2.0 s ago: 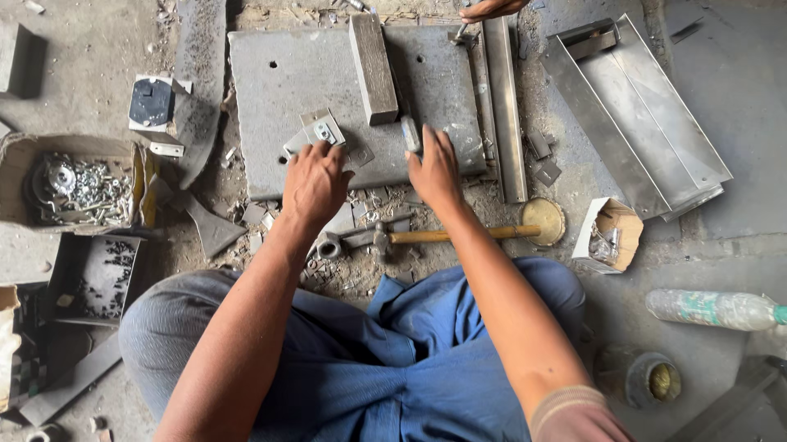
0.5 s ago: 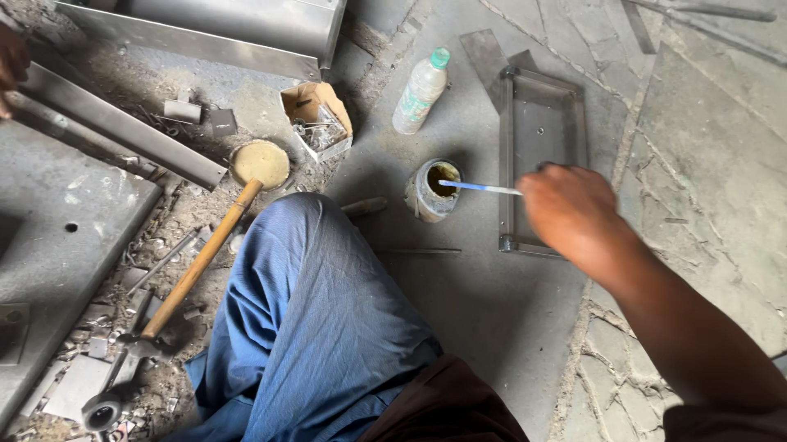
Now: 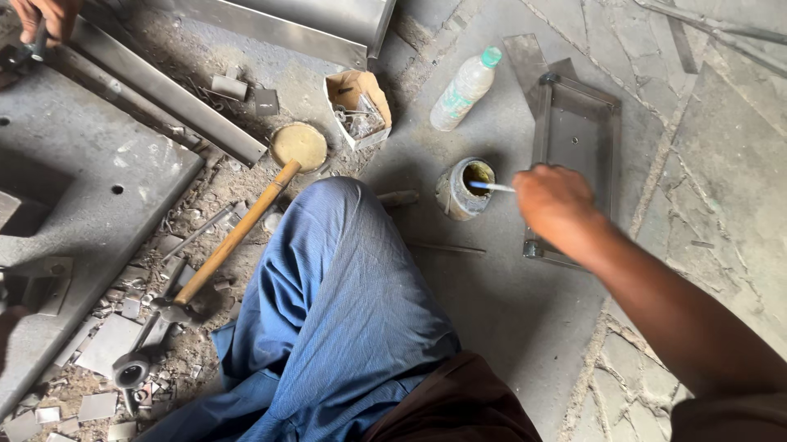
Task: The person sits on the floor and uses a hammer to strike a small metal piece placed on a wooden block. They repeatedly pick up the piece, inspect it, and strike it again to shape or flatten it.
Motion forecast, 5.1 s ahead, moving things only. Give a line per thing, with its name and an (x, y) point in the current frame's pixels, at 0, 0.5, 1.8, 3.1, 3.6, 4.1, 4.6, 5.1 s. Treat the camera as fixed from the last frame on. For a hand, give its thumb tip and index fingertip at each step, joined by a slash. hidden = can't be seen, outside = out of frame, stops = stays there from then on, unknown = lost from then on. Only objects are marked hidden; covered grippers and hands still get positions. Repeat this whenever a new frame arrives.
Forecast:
bent metal bracket assembly: hidden hidden (22, 305) (20, 303) (8, 310) (15, 307) (5, 310) (14, 312)
long screwdriver with blue shaft: (504, 188) (555, 212) outside (37, 313) (20, 311) outside outside outside
right hand: (528, 201)/(528, 199) (605, 251)/(610, 231) (169, 271)/(141, 262) (160, 250)/(162, 245) (157, 251)/(158, 249) (139, 255)/(138, 240) (153, 260)/(142, 239) (161, 259)/(137, 245)

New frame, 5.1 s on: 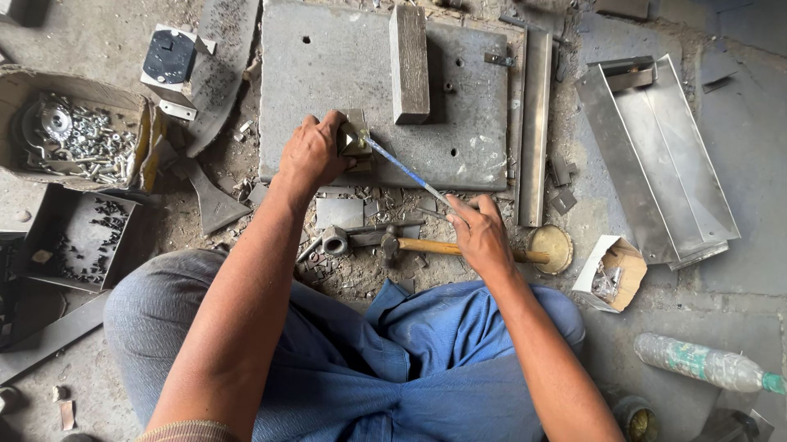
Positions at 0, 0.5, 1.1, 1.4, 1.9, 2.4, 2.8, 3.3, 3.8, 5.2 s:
bent metal bracket assembly: (352, 139) (353, 139) (345, 145) (340, 152) (358, 163) (370, 148) (406, 182) (408, 189) (406, 194) (377, 127)
long screwdriver with blue shaft: (423, 183) (458, 189) (455, 210) (481, 203) (446, 225) (475, 218) (538, 296) stops
left hand: (349, 162)/(338, 122) (349, 158)/(337, 121) (345, 167)/(341, 118) (342, 178)/(332, 119) (360, 198)/(363, 133) (376, 187)/(363, 115) (406, 227)/(398, 114) (407, 236)/(401, 105) (408, 240)/(387, 94) (352, 120)/(362, 96)
right hand: (450, 218)/(450, 195) (472, 216)/(471, 201) (474, 222)/(462, 200) (475, 222)/(465, 213) (457, 233)/(447, 236) (481, 219)/(482, 200) (454, 240)/(472, 167) (450, 257)/(476, 173) (441, 275)/(463, 173) (596, 242)/(519, 181)

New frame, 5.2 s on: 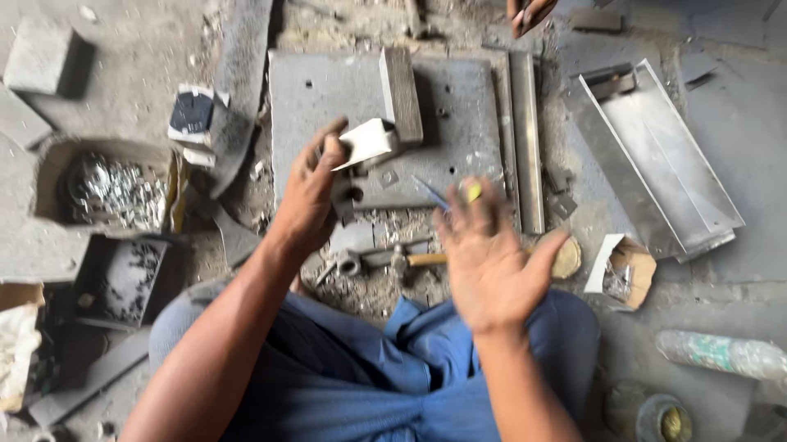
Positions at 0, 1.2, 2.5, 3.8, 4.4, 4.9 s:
bent metal bracket assembly: (362, 150) (368, 168) (368, 165) (365, 149) (379, 172) (386, 180)
left hand: (337, 145)/(347, 126) (335, 183)/(368, 166) (341, 172)/(377, 162) (331, 171)/(355, 151) (396, 204)/(311, 111) (390, 210)/(319, 117)
right hand: (567, 229)/(490, 182) (376, 265)/(436, 154) (351, 261)/(422, 148) (341, 249)/(403, 148) (449, 258)/(475, 160) (386, 278)/(411, 187)

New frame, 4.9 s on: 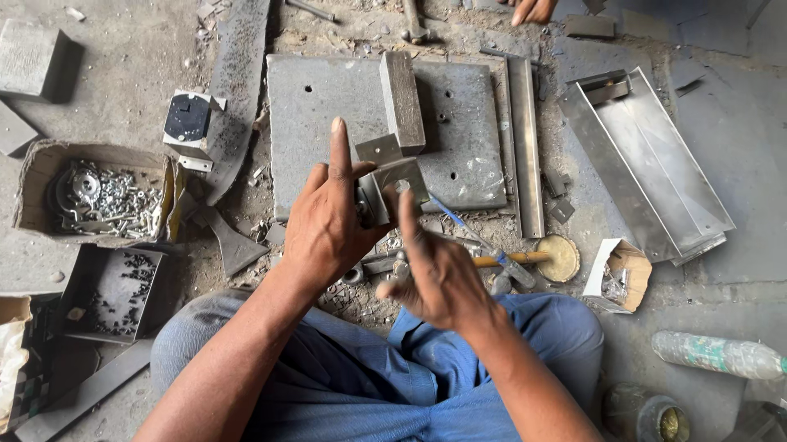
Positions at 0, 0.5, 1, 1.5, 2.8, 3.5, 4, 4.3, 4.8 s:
bent metal bracket assembly: (391, 187) (397, 197) (397, 195) (391, 189) (404, 205) (404, 232) (406, 220) (414, 233) (415, 233)
left hand: (394, 216)/(324, 124) (394, 224)/(338, 134) (389, 224)/(330, 131) (399, 218)/(317, 126) (409, 241)/(332, 125) (398, 253)/(347, 148) (401, 243)/(350, 144) (405, 257)/(362, 147) (405, 255)/(346, 137)
right hand: (392, 286)/(416, 194) (393, 274)/(429, 176) (425, 250)/(475, 164) (406, 282)/(448, 194) (528, 223)/(481, 152) (460, 317)/(474, 204) (541, 290)/(485, 197) (479, 264)/(485, 182) (462, 258)/(476, 215)

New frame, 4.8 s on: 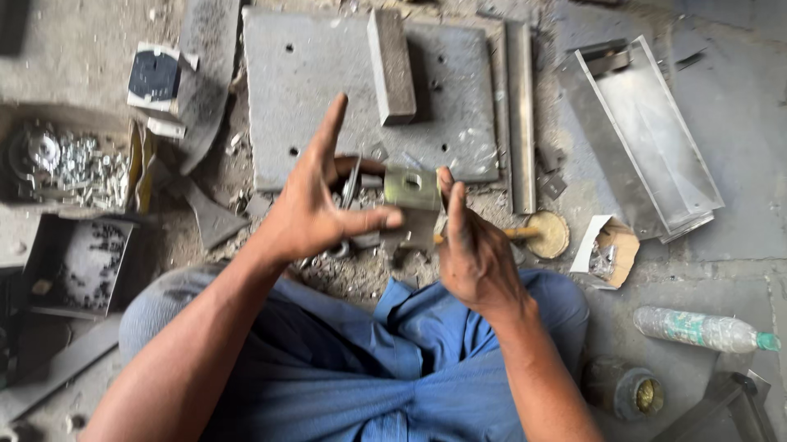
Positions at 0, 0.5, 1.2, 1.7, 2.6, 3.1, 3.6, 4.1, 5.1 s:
bent metal bracket assembly: (406, 200) (400, 179) (400, 184) (390, 177) (391, 177) (373, 157) (336, 122) (348, 110) (374, 90)
left hand: (394, 224)/(330, 92) (396, 222)/(325, 79) (395, 220)/(327, 81) (394, 216)/(321, 79) (393, 219)/(317, 76) (381, 192)/(312, 85) (351, 160)/(305, 93) (385, 112)/(323, 66) (382, 90)/(380, 92)
right hand: (453, 227)/(473, 182) (452, 238)/(487, 163) (463, 233)/(484, 164) (417, 297)/(446, 187) (441, 260)/(464, 152) (446, 211)/(470, 144) (481, 180)/(514, 139) (486, 174)/(517, 134) (607, 168)/(546, 129)

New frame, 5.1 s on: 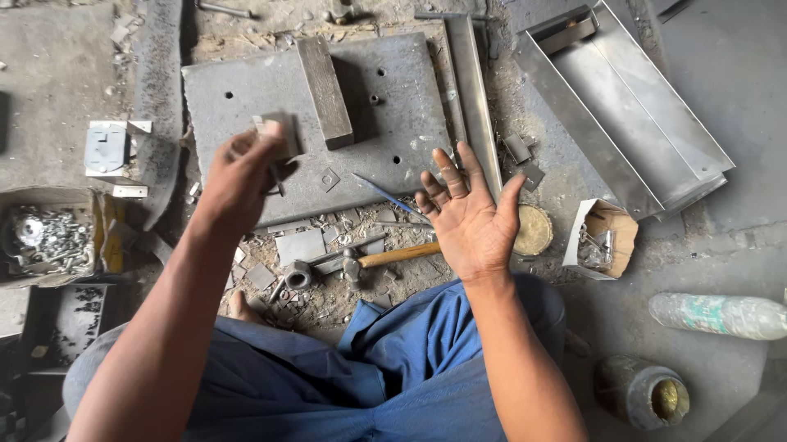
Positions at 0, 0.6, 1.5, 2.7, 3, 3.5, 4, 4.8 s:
bent metal bracket assembly: (275, 139) (282, 230) (285, 230) (316, 319) (315, 306) (326, 307) (247, 267) (213, 142)
left hand: (277, 139)/(289, 136) (228, 229)/(293, 182) (228, 231)/(287, 185) (278, 275)/(356, 251) (279, 270)/(350, 238) (291, 269)/(352, 250) (180, 238)/(271, 191) (169, 136)/(203, 136)
right hand: (527, 177)/(461, 143) (333, 347)/(307, 286) (285, 326)/(291, 264) (375, 284)/(330, 289) (389, 296)/(397, 198) (370, 324)/(375, 225) (390, 276)/(390, 209) (321, 198)/(332, 183)

